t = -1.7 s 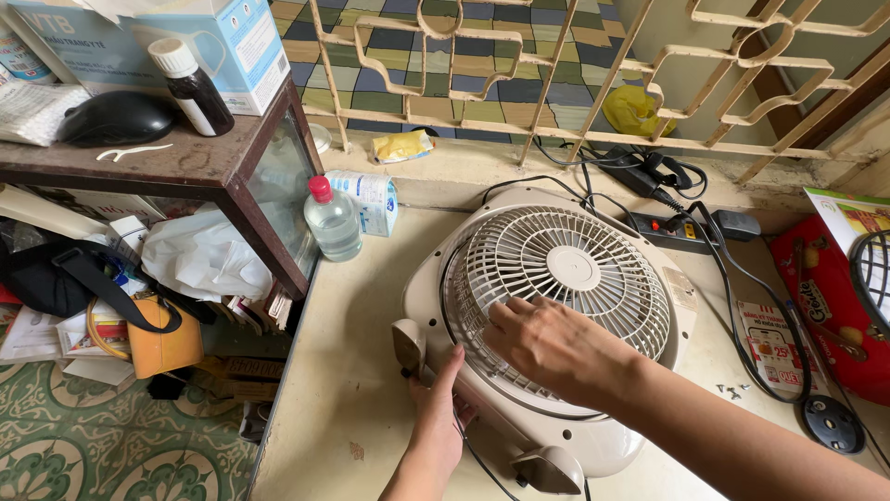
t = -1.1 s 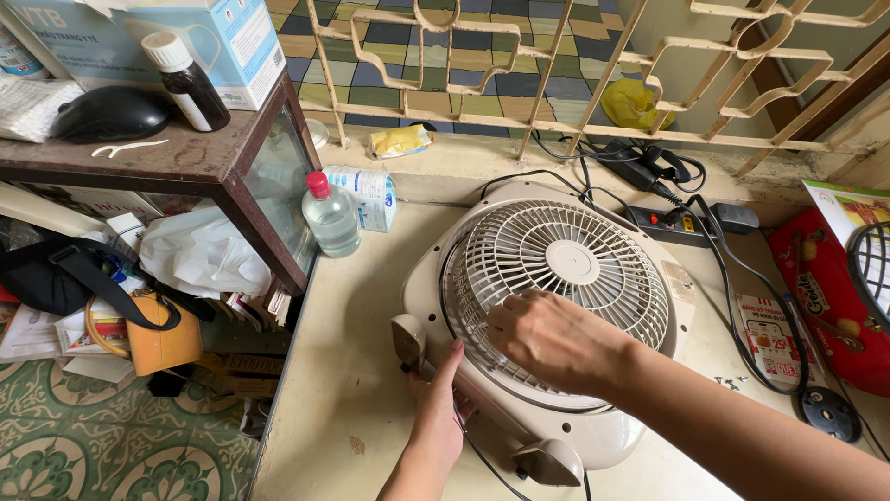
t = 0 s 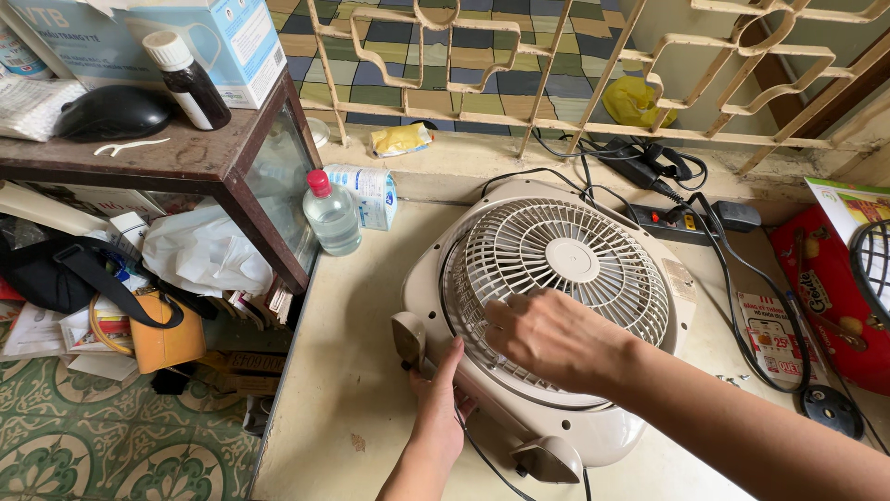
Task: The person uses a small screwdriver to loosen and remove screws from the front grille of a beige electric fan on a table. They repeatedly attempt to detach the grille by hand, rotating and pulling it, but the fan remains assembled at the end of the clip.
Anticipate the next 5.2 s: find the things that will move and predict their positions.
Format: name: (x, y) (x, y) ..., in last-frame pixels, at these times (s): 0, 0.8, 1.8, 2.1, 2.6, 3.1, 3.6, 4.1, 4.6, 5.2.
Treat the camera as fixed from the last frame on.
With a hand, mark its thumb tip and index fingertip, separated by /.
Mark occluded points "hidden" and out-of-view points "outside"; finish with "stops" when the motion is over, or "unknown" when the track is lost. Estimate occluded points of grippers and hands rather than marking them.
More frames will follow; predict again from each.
right hand: (507, 328)/(504, 331) (488, 337)/(503, 338) (508, 338)/(519, 342) (501, 340)/(525, 349) (511, 347)/(499, 320) (509, 345)/(472, 329) (515, 355)/(489, 339) (511, 354)/(511, 338) (497, 348)/(529, 349) (508, 344)/(524, 345)

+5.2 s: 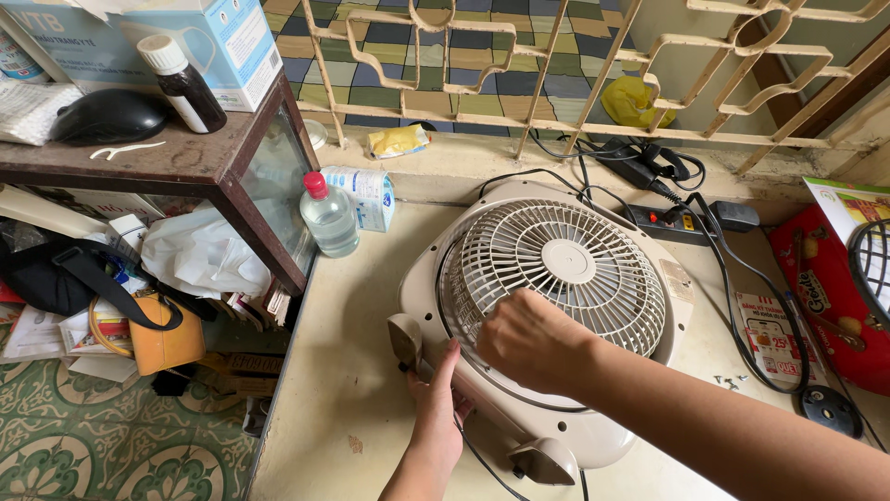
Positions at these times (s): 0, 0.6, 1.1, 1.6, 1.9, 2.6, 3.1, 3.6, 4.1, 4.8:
small clear-handled screwdriver: hidden hidden hidden hidden hidden (752, 379) (715, 386) (715, 374) (727, 366) (716, 391)
left hand: (454, 347)/(419, 355) (453, 347)/(419, 351) (452, 346)/(418, 352) (454, 347)/(419, 353) (455, 343)/(412, 359) (474, 338)/(408, 354) (468, 345)/(405, 355) (456, 329)/(394, 325) (444, 300)/(399, 292) (449, 285)/(424, 279)
right hand: (505, 344)/(522, 345) (497, 342)/(509, 337) (509, 340)/(525, 342) (533, 331)/(541, 334) (571, 325)/(573, 326) (715, 377)/(717, 377) (697, 348)/(685, 375) (697, 336)/(693, 357) (705, 342)/(704, 342) (694, 349)/(674, 383)

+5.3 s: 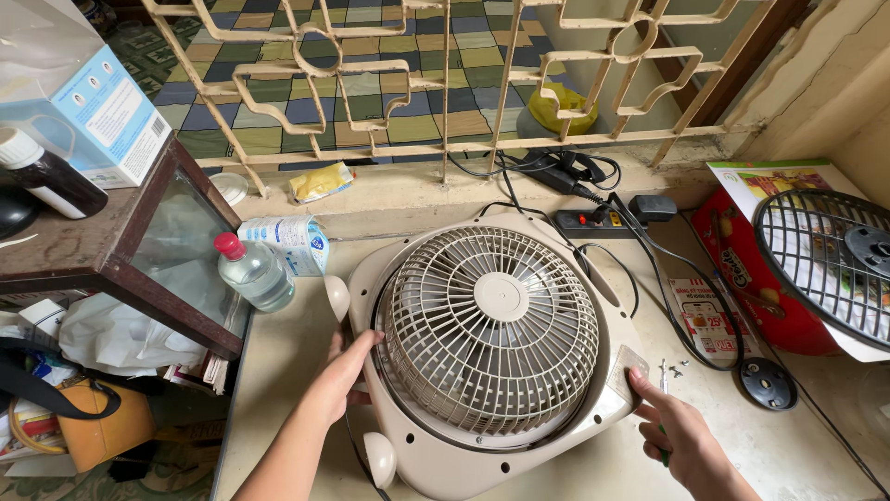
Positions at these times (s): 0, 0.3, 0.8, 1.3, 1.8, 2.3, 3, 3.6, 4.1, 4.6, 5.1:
beige electric fan: (487, 345) (489, 348) (486, 346) (488, 348) (484, 348) (490, 351) (486, 354) (482, 356) (495, 353) (499, 351) (505, 347)
small clear-handled screwdriver: (663, 401) (667, 396) (660, 384) (664, 371) (644, 395) (603, 449) (612, 425) (626, 400) (639, 380) (642, 353) (643, 338)
left hand: (379, 334)/(340, 331) (383, 340)/(340, 337) (381, 347)/(330, 355) (386, 363)/(351, 356) (372, 346)/(381, 364) (370, 318)/(307, 325) (334, 324)/(316, 326) (357, 342)/(328, 323) (368, 339)/(342, 326) (381, 344)/(357, 338) (385, 353)/(363, 350)
right hand: (636, 367)/(625, 407) (640, 364)/(627, 399) (633, 359)/(627, 377) (637, 352)/(636, 365) (624, 368)/(610, 379) (570, 437)/(582, 424) (576, 428)/(583, 429) (594, 406)/(596, 406) (613, 389)/(610, 393) (620, 369)/(616, 371) (627, 355)/(622, 355)

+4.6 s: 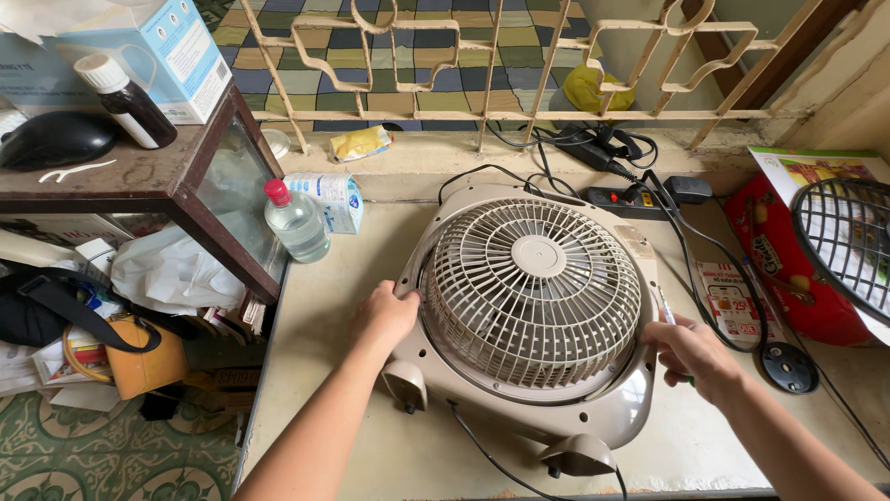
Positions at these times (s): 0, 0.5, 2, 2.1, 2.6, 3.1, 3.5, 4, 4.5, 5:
small clear-handled screwdriver: (670, 321) (672, 308) (651, 259) (645, 259) (628, 225) (651, 234) (677, 273) (661, 257) (641, 231) (644, 238)
left hand: (416, 294)/(391, 288) (419, 302)/(396, 299) (436, 350)/(408, 339) (438, 354)/(411, 338) (455, 371)/(420, 353) (421, 318)/(411, 329) (420, 306)/(388, 285) (415, 324)/(383, 296) (422, 332)/(381, 311) (423, 326)/(390, 315)
right hand: (647, 334)/(642, 337) (654, 322)/(649, 324) (642, 279)/(638, 264) (638, 277)/(636, 265) (614, 242)/(618, 232) (632, 259)/(638, 254) (646, 293)/(664, 293) (642, 273)/(666, 281) (621, 246)/(644, 246) (622, 249)/(653, 255)

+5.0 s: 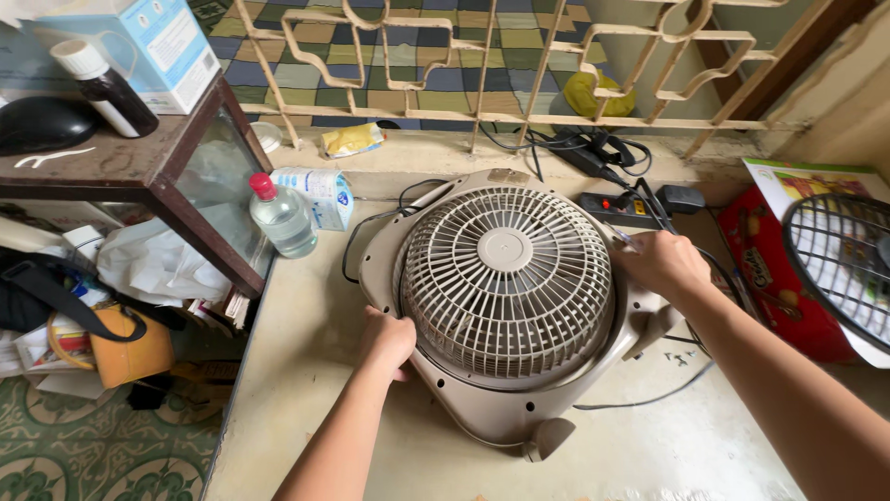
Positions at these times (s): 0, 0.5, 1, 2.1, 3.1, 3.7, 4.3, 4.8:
small clear-handled screwdriver: (627, 242) (689, 259) (759, 354) (716, 358) (791, 367) (734, 260) (584, 335) (520, 365)
left hand: (402, 323)/(372, 311) (401, 319)/(353, 293) (403, 317)/(360, 291) (398, 316)/(365, 294) (409, 290)/(366, 275) (412, 321)/(423, 337) (413, 325)/(433, 338) (414, 325)/(432, 336)
right hand: (605, 253)/(636, 260) (669, 256)/(680, 289) (721, 369)/(719, 370) (679, 362)/(691, 378) (744, 358)/(740, 360) (675, 260)/(675, 261) (546, 341)/(544, 334) (504, 369)/(507, 350)

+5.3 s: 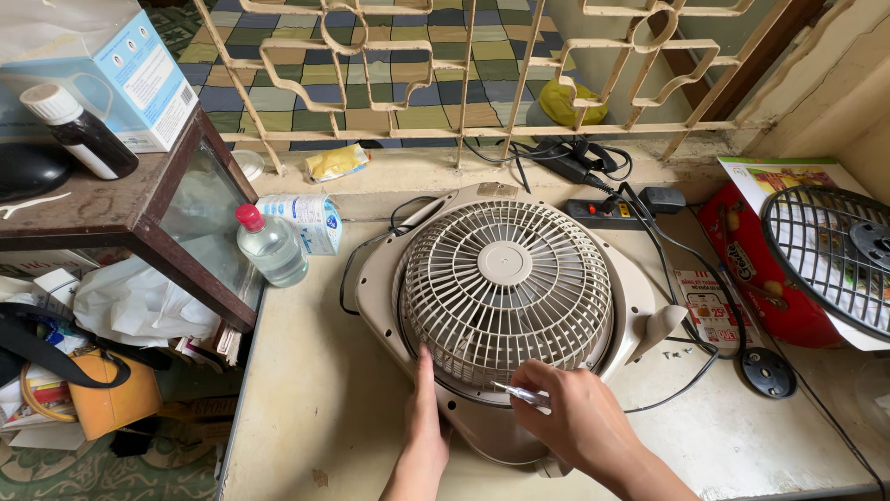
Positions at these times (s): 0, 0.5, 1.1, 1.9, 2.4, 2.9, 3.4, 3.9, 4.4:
small clear-handled screwdriver: (527, 397) (484, 400) (613, 339) (491, 398) (515, 399) (504, 414) (504, 421) (505, 421) (517, 400)
left hand: (421, 352)/(436, 367) (421, 353)/(442, 366) (419, 351)/(441, 364) (420, 353)/(447, 365) (432, 358)/(445, 382) (444, 386)/(451, 385) (472, 388)/(438, 381) (467, 390)/(439, 387) (455, 383)/(454, 380)
right hand: (518, 403)/(516, 384) (498, 403)/(487, 384) (585, 334)/(591, 330) (494, 403)/(488, 385) (511, 403)/(507, 383) (508, 419)/(508, 399) (509, 419)/(508, 399) (516, 424)/(507, 399) (499, 401)/(505, 384)

